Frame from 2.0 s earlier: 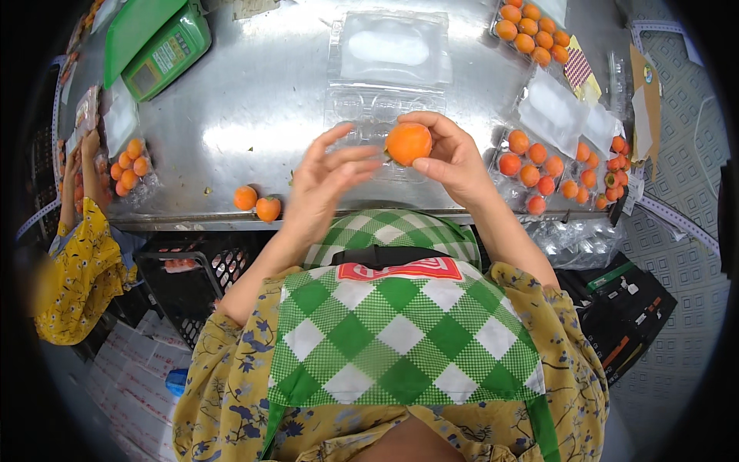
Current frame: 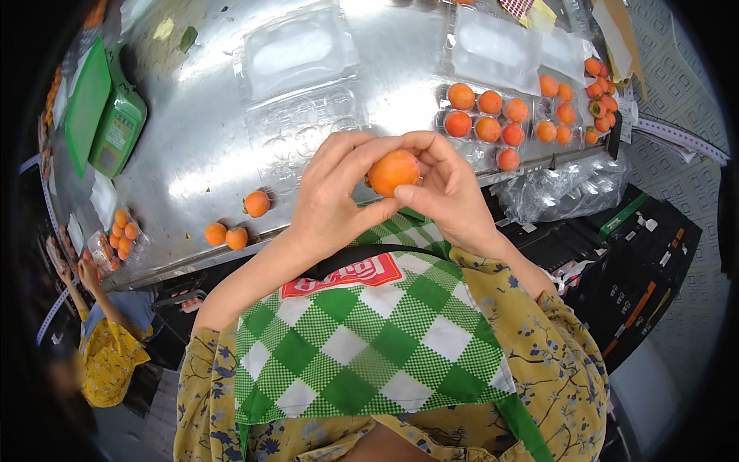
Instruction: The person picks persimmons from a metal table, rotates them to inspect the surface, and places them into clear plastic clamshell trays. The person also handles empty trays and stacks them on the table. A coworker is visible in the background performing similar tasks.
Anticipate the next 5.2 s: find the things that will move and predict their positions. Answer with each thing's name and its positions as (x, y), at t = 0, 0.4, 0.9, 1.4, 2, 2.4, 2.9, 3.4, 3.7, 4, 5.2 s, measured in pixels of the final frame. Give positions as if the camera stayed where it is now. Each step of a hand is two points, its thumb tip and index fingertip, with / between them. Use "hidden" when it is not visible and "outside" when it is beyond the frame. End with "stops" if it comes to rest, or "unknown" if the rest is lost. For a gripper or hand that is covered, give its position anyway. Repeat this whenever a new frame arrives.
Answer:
orange persimmon: (394, 173) (392, 168) (385, 165) (410, 153) (510, 157) (491, 159) (487, 157) stops
reddish-orange persimmon: (256, 203) (256, 203) (256, 203) (256, 203) (256, 203) (256, 203) (256, 203) (256, 203) (269, 177) (291, 136) (306, 112)
orange persimmon: (216, 233) (216, 233) (216, 233) (216, 233) (216, 233) (216, 233) (216, 233) (219, 230) (209, 234) (234, 174) (264, 121)
left hand: (395, 199)/(396, 144) (402, 194)/(395, 138) (397, 192)/(379, 135) (400, 197)/(380, 115) (342, 184)/(313, 122) (296, 188)/(266, 143) (209, 212)/(183, 197) (231, 241)/(212, 219) (222, 237)/(200, 222) (249, 185)/(226, 157) (269, 131)/(260, 111)
right hand: (401, 183)/(396, 144) (430, 147)/(402, 141) (428, 158)/(411, 130) (439, 156)/(398, 133) (522, 163)/(505, 145) (483, 171)/(502, 150) (485, 166)/(496, 142) (282, 215)/(255, 196) (264, 207)/(252, 201) (293, 157)/(280, 126) (314, 122)/(302, 97)

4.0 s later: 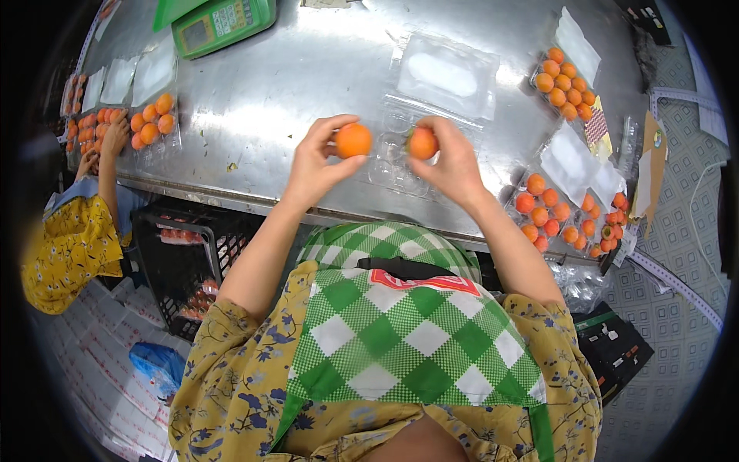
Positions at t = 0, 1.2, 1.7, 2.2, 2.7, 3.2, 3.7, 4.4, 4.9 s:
reddish-orange persimmon: (421, 143) (428, 132) (277, 132) stops
orange persimmon: (353, 141) (398, 118) (402, 122) (397, 120) (248, 132) stops
orange persimmon: (294, 197) (294, 197) (294, 197) (295, 199) (372, 176) (467, 148) (462, 141) (309, 130) (309, 130)
left hand: (360, 159)/(351, 121) (405, 127)/(401, 104) (371, 115)/(387, 126) (300, 207)/(289, 183) (361, 156)/(374, 167) (366, 149)/(359, 128) (371, 146)/(367, 138) (256, 150)/(255, 143) (230, 167)/(224, 161)
right hand: (410, 160)/(419, 129) (431, 142)/(436, 117) (406, 138)/(408, 104) (402, 130)/(395, 105) (375, 190)/(369, 148) (461, 162)/(470, 133) (459, 154)/(469, 128) (450, 155)/(454, 133) (440, 152)/(437, 132)

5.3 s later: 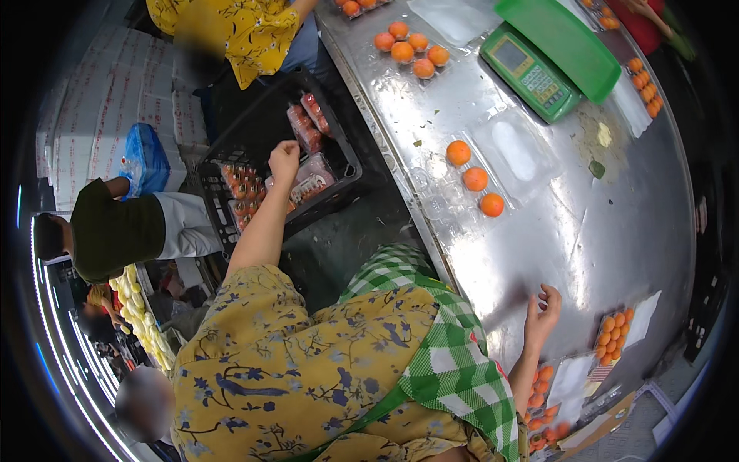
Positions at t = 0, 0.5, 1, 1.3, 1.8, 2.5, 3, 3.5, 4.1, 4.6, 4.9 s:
clear clamshell of nine persimmons: hidden hidden (282, 202) (286, 204) (255, 202) (537, 288) (541, 283) (541, 281) (552, 277) (551, 281) (561, 283)
left hand: (299, 147)/(299, 142) (306, 173)/(309, 164) (284, 188)/(270, 186) (286, 184)/(276, 187) (244, 186)/(237, 186) (528, 262)/(519, 259) (523, 248)/(524, 237) (517, 258)/(517, 246) (546, 242)/(549, 241) (535, 261)/(537, 256) (579, 256)/(582, 249)
right hand: (533, 299)/(543, 287) (526, 285)/(534, 273) (517, 270)/(523, 257) (514, 264)/(519, 250) (503, 259)/(514, 246) (555, 311)/(545, 296) (546, 316)/(543, 310) (540, 320)/(542, 312) (560, 306)/(568, 308) (559, 300)/(567, 301) (525, 317)/(533, 306)

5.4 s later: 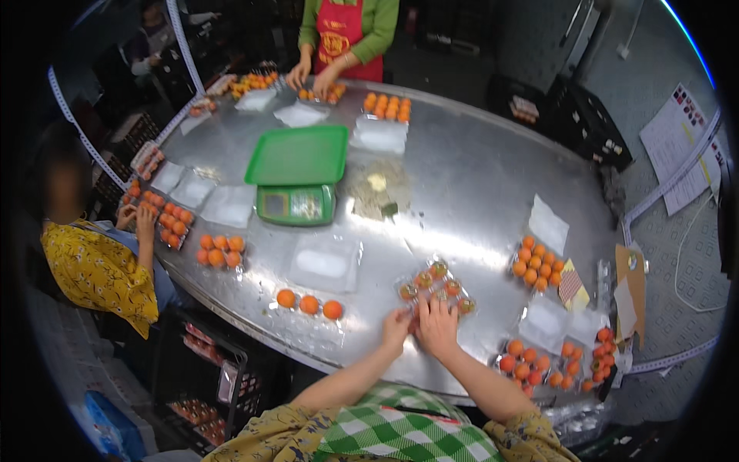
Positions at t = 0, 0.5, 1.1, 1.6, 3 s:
clear clamshell of nine persimmons: (435, 293) (439, 295) (438, 297) (437, 301) (416, 327)
left hand: (409, 319)/(409, 314) (424, 319)/(418, 313) (424, 319)/(419, 319) (422, 320)/(414, 322) (397, 348)/(393, 346)
right hand: (420, 322)/(423, 297) (426, 327)/(424, 304) (427, 324)/(429, 307) (426, 323)/(429, 309) (466, 287)/(468, 261)

